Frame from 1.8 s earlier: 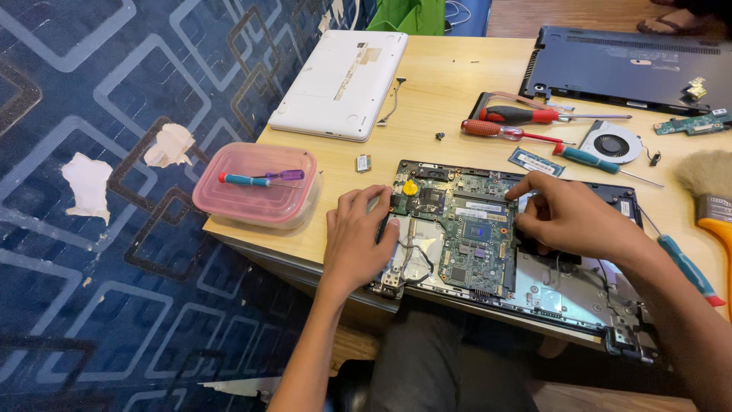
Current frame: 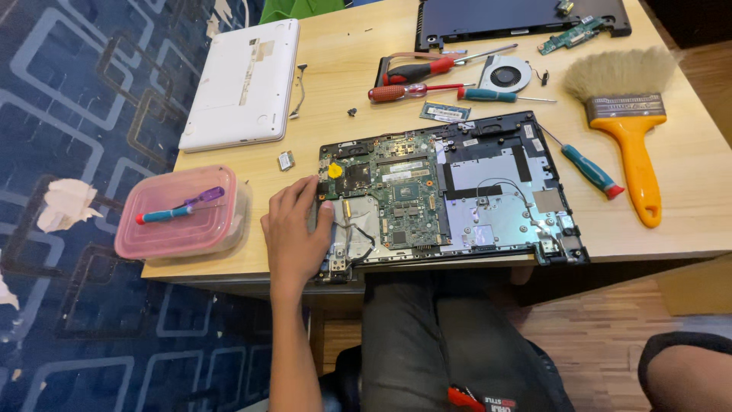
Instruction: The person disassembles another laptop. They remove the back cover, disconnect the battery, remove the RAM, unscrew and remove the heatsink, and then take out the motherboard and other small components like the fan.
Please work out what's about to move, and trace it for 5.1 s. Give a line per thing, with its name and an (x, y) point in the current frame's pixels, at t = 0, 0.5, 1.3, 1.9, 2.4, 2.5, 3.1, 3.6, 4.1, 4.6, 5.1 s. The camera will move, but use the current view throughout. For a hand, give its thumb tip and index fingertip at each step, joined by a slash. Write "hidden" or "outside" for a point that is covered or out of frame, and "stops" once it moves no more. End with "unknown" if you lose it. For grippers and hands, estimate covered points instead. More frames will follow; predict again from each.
left hand: (329, 204)/(320, 180) (332, 204)/(322, 180) (318, 211)/(317, 187) (312, 210)/(321, 193) (309, 206)/(316, 187) (310, 206)/(316, 187) (310, 204)/(315, 186) (312, 208)/(317, 184) (312, 207)/(318, 185) (313, 205)/(318, 184) (319, 209)/(320, 187)

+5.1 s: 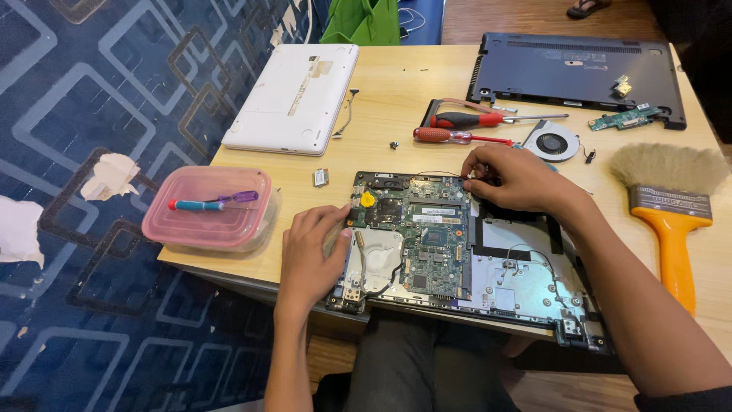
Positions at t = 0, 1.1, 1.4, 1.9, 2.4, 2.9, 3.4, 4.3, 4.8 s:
small dark clump of screws: (393, 145) (393, 145) (393, 145) (393, 145) (386, 142) (430, 154) (437, 168) hidden hidden
left hand: (346, 231)/(351, 209) (344, 228)/(348, 209) (344, 228)/(347, 208) (386, 151)/(393, 141) (387, 141)/(393, 136) (425, 151)/(433, 145) (438, 160)/(441, 162) (439, 175)/(443, 165) (399, 154)/(398, 150)
right hand: (469, 188)/(471, 176) (465, 188)/(468, 178) (463, 187)/(467, 178) (461, 175)/(464, 171) (461, 174)/(464, 170) (461, 157)/(454, 140) (449, 171)/(446, 159) (449, 173)/(452, 170) (464, 156)/(462, 154)

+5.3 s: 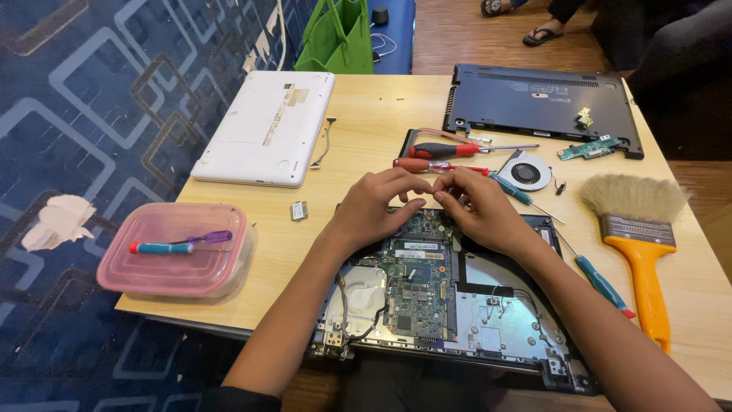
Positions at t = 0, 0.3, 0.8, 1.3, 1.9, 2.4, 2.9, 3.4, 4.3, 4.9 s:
teal precision screwdriver with red cap: (516, 192) (516, 192) (516, 192) (492, 173) (487, 166) (458, 141) (445, 149) (450, 150) (451, 156) (461, 168)
left hand: (421, 202)/(431, 189) (421, 199)/(430, 192) (409, 188)/(405, 184) (395, 177)/(388, 173) (392, 173)/(387, 171) (378, 153)/(381, 158) (366, 147)/(372, 153) (370, 148)/(376, 155) (336, 131)/(362, 142) (415, 211)/(418, 202)
right hand: (437, 196)/(436, 192) (432, 200)/(428, 200) (533, 140)/(520, 134) (490, 179)/(497, 171) (486, 176)/(489, 160) (492, 143)/(490, 134) (478, 153)/(481, 141) (470, 158)/(475, 145) (475, 157)/(481, 143) (470, 147)/(474, 132)

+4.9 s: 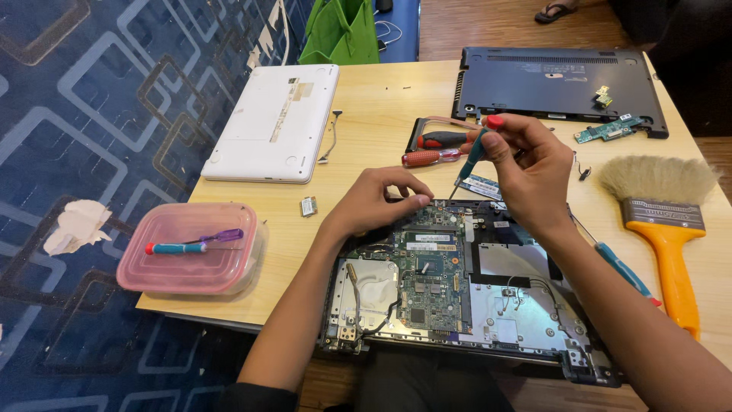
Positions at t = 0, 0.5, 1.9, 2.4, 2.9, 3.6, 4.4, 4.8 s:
teal precision screwdriver with red cap: (472, 157) (467, 160) (455, 167) (455, 167) (446, 169) (441, 167) (456, 166) (450, 163)
left hand: (426, 202)/(429, 193) (428, 211)/(429, 205) (436, 202)/(438, 192) (446, 196)/(443, 191) (441, 189)/(443, 171) (445, 190)/(447, 181) (446, 185)/(453, 176) (448, 192)/(447, 169)
right hand: (482, 134)/(486, 118) (480, 139)/(483, 124) (439, 175)/(451, 157) (430, 178)/(445, 160) (435, 176)/(446, 149) (441, 171)/(437, 146) (457, 162)/(441, 148) (437, 171)/(440, 143)

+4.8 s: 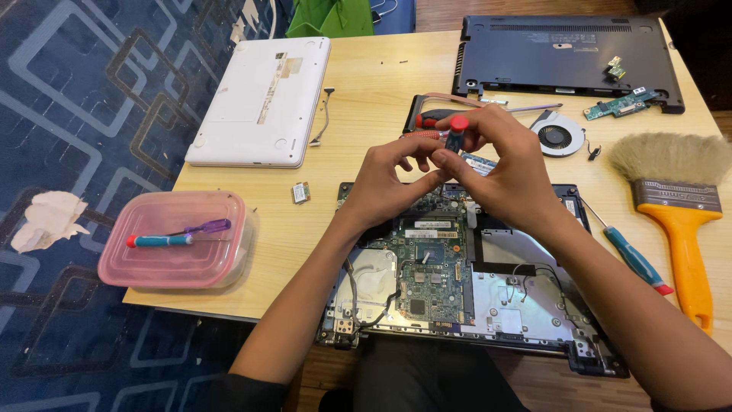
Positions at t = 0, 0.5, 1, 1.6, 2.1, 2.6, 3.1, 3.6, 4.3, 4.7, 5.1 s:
teal precision screwdriver with red cap: (452, 144) (443, 148) (454, 142) (476, 125) (495, 110) (481, 163) (468, 183) (467, 170) (466, 171) (473, 184) (461, 195)
green laptop motherboard: (429, 250) (429, 250) (429, 250) (429, 250) (429, 250) (429, 250) (429, 250) (428, 247) (433, 248) (400, 219) (382, 210)
left hand: (450, 176)/(448, 150) (446, 177)/(454, 159) (443, 186)/(441, 173) (440, 192)/(437, 190) (382, 154)/(378, 157) (358, 155)/(366, 158) (358, 185)/(396, 191) (407, 187)/(413, 184) (433, 192)/(428, 190) (392, 145)/(392, 169) (370, 126)/(377, 155)
right hand: (438, 153)/(441, 122) (454, 148)/(446, 115) (440, 150)/(445, 130) (466, 125)/(475, 103) (488, 110)/(496, 98) (471, 173)/(464, 167) (462, 197)/(457, 187) (460, 185)/(467, 185) (457, 184)/(467, 184) (466, 202)/(464, 196) (463, 208)/(448, 192)

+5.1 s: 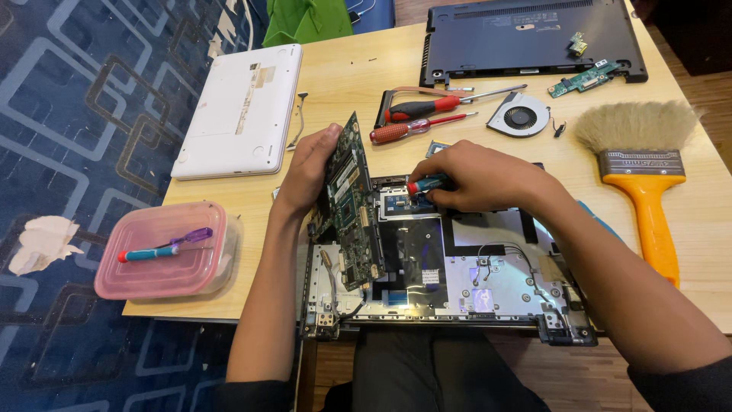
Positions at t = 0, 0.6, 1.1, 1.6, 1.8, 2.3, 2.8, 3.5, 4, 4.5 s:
green laptop motherboard: (349, 206) (316, 206) (326, 229) (338, 258) stops
left hand: (335, 127)/(346, 153) (299, 119)/(314, 155) (323, 156)/(315, 181) (362, 185)/(372, 175) (368, 191)/(377, 182) (377, 196)/(372, 192) (378, 198)/(374, 193) (382, 199)/(382, 193) stops
right hand: (432, 197)/(418, 183) (431, 195)/(415, 189) (433, 195)/(426, 186) (428, 201)/(426, 191) (428, 194)/(422, 183) (429, 196)/(416, 188) (428, 196)/(415, 190) (416, 197)/(410, 186) (409, 200)/(419, 192) (410, 191)/(421, 189)

